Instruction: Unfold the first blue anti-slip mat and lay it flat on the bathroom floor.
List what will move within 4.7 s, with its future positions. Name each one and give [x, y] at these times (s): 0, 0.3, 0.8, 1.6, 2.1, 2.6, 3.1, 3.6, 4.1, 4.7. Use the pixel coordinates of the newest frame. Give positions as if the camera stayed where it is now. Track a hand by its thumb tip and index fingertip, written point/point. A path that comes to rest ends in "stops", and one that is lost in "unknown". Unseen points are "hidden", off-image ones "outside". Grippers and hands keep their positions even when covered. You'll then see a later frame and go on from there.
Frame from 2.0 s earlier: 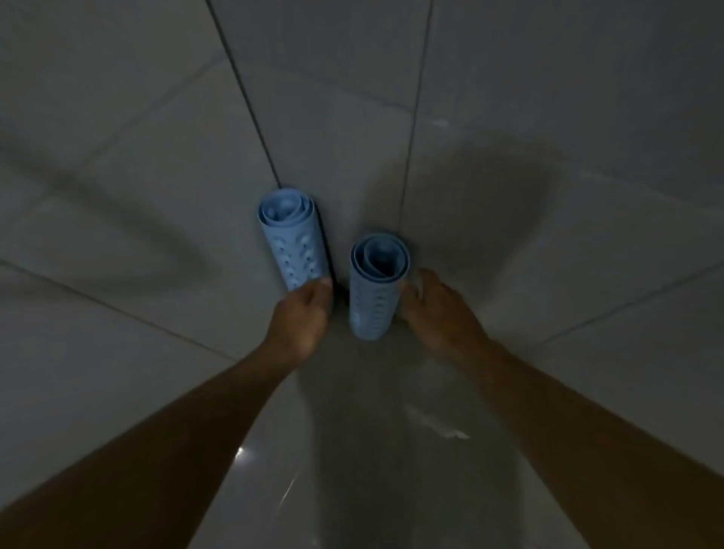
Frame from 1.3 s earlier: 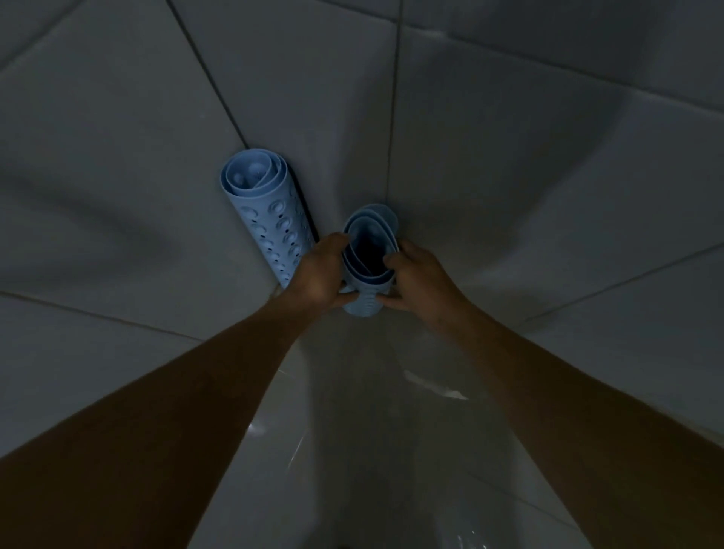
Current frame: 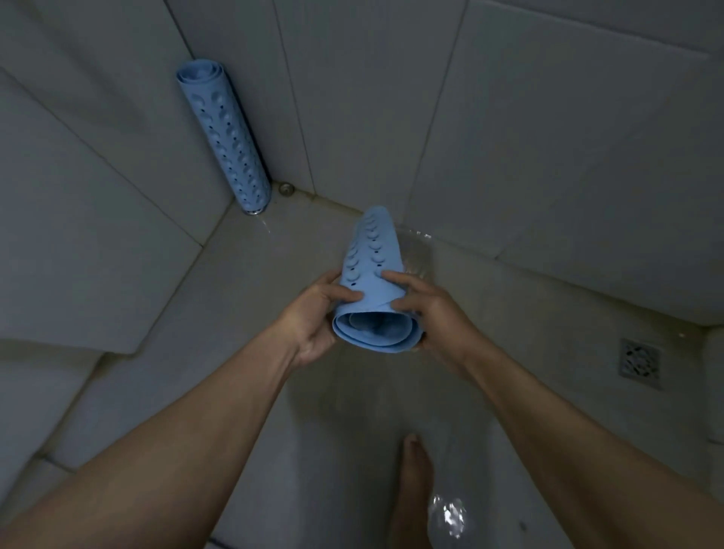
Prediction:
blue anti-slip mat: [374, 283] [400, 341] [441, 380] [434, 378] [426, 378] [410, 367] [391, 359] [394, 358] [378, 354] [384, 355]
left hand: [366, 298]/[370, 273] [391, 369]/[389, 330] [419, 435]/[426, 388] [435, 366]/[429, 343] [420, 367]/[411, 343] [387, 339]/[391, 326] [362, 359]/[367, 334] [388, 368]/[376, 337] [369, 360]/[370, 336] [382, 367]/[370, 338]
right hand: [388, 299]/[379, 269] [410, 364]/[408, 336] [434, 431]/[443, 402] [443, 391]/[450, 367] [438, 398]/[450, 371] [411, 377]/[436, 355] [401, 374]/[405, 348] [398, 376]/[415, 359] [399, 374]/[400, 351] [409, 381]/[423, 358]

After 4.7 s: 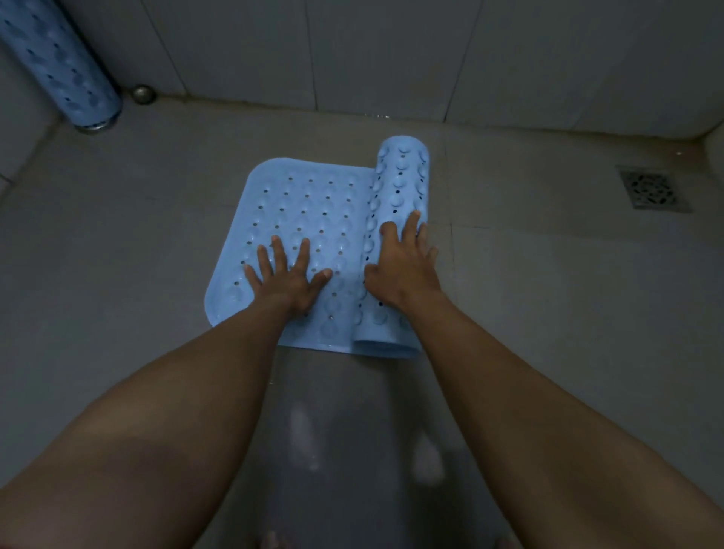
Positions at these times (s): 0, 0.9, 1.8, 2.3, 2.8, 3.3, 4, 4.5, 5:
blue anti-slip mat: [328, 251] [360, 253] [380, 255] [391, 257] [408, 258] [417, 254] [428, 258] [425, 252] [427, 245]
left hand: [329, 271]/[303, 240] [408, 280]/[401, 254] [433, 273]/[418, 241] [469, 278]/[439, 237] [501, 282]/[487, 248] [405, 258]/[383, 233] [329, 232]/[303, 206] [329, 225]/[304, 201] [333, 220]/[308, 196]
right hand: [373, 267]/[384, 230] [448, 275]/[463, 238] [487, 272]/[520, 230] [529, 284]/[578, 246] [559, 288]/[562, 253] [490, 275]/[517, 249] [419, 251]/[456, 216] [424, 243]/[457, 212] [427, 236]/[458, 207]

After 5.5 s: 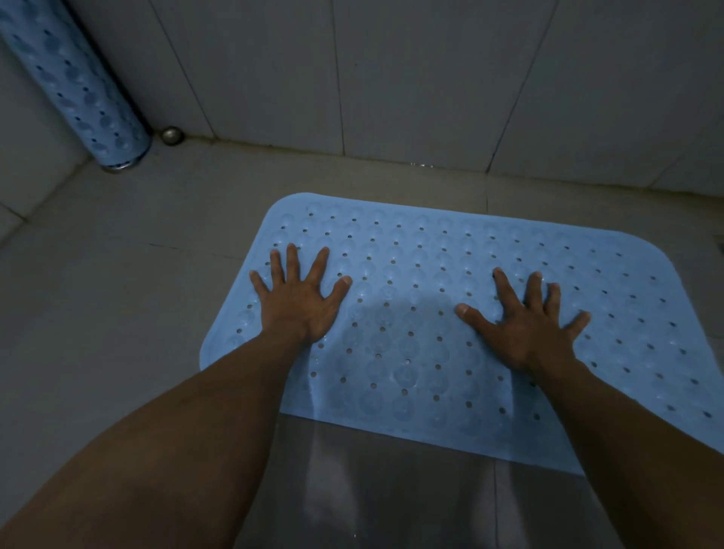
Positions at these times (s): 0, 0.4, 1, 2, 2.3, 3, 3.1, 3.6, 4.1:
blue anti-slip mat: [462, 319] [460, 314] [461, 313] [462, 313] [462, 312] [457, 315] [454, 315] [458, 301] [454, 310]
left hand: [347, 278]/[321, 245] [347, 275]/[322, 244] [347, 275]/[322, 244] [347, 275]/[322, 244] [345, 275]/[321, 243] [342, 227]/[329, 202] [344, 230]/[330, 205] [347, 226]/[331, 199] [349, 227]/[332, 203]
right hand: [462, 306]/[501, 270] [464, 302]/[501, 267] [463, 302]/[500, 266] [462, 300]/[498, 264] [462, 302]/[499, 265] [399, 230]/[415, 207] [399, 234]/[413, 210] [401, 231]/[422, 204] [406, 231]/[423, 209]

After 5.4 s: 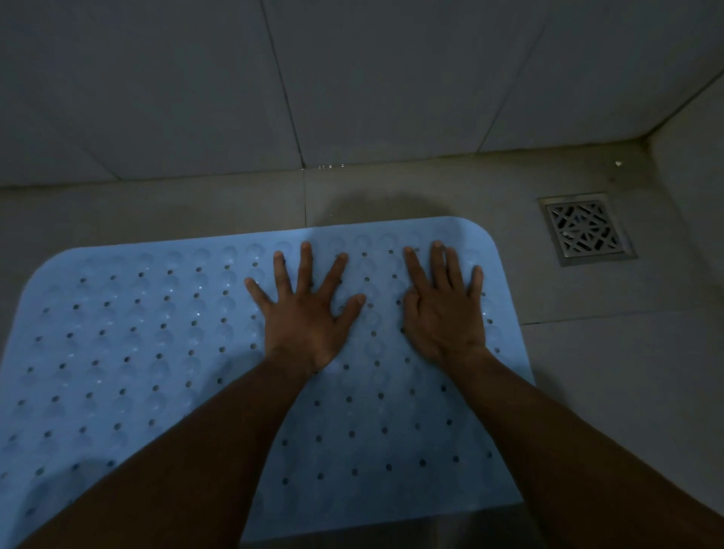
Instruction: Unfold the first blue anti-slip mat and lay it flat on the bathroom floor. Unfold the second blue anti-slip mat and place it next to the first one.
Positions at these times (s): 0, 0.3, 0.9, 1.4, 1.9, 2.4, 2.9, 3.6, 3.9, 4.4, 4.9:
blue anti-slip mat: [266, 368] [262, 375] [257, 387] [243, 387] [246, 386] [265, 386] [263, 381] [269, 378] [262, 384] [307, 262] [307, 262]
left hand: [359, 295]/[338, 251] [356, 296]/[336, 254] [161, 407]/[142, 353] [100, 445]/[71, 391] [101, 443]/[70, 388] [151, 430]/[126, 383] [372, 399]/[340, 339] [374, 398]/[338, 336] [361, 393]/[339, 340] [166, 369]/[143, 304] outside
right hand: [411, 288]/[415, 246] [410, 292]/[414, 249] [248, 388]/[272, 333] [162, 432]/[181, 375] [164, 427]/[177, 375] [220, 434]/[238, 379] [413, 389]/[436, 336] [418, 383]/[439, 334] [417, 384]/[438, 335] [288, 353]/[310, 281] outside

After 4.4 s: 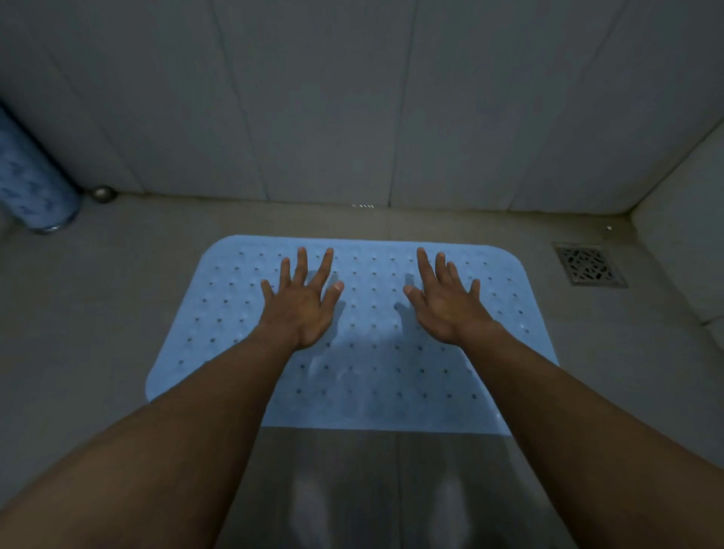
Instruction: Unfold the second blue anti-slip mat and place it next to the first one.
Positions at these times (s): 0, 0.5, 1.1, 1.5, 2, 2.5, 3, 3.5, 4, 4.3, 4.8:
blue anti-slip mat: [32, 181] [32, 181] [32, 181] [32, 181] outside outside outside [35, 74] [169, 294] [220, 355] [223, 484]
left hand: [340, 281]/[327, 249] [87, 130]/[67, 86] outside outside outside outside outside [71, 112]/[44, 50] [152, 319]/[133, 236] [200, 407]/[204, 349] [143, 524]/outside
right hand: [408, 285]/[422, 250] [213, 131]/[221, 82] outside outside outside outside outside outside [241, 179]/[201, 191] [273, 299]/[269, 304] outside/[290, 460]

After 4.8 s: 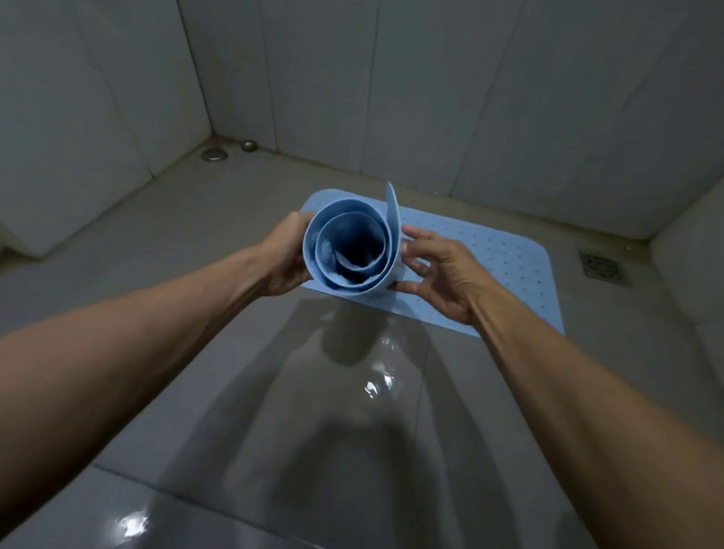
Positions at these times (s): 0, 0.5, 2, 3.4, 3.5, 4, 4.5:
blue anti-slip mat: [353, 247] [348, 374] [356, 415] [341, 403] [352, 404] [357, 409] [363, 406]
left hand: [325, 238]/[337, 239] [332, 366]/[358, 325] [350, 392]/[338, 344] [315, 398]/[311, 346] [312, 402]/[311, 345] [296, 378]/[295, 347] [293, 385]/[288, 338]
right hand: [395, 256]/[393, 236] [363, 363]/[383, 338] [380, 440]/[414, 384] [330, 449]/[373, 403] [343, 453]/[385, 407] [354, 438]/[395, 397] [353, 444]/[382, 401]

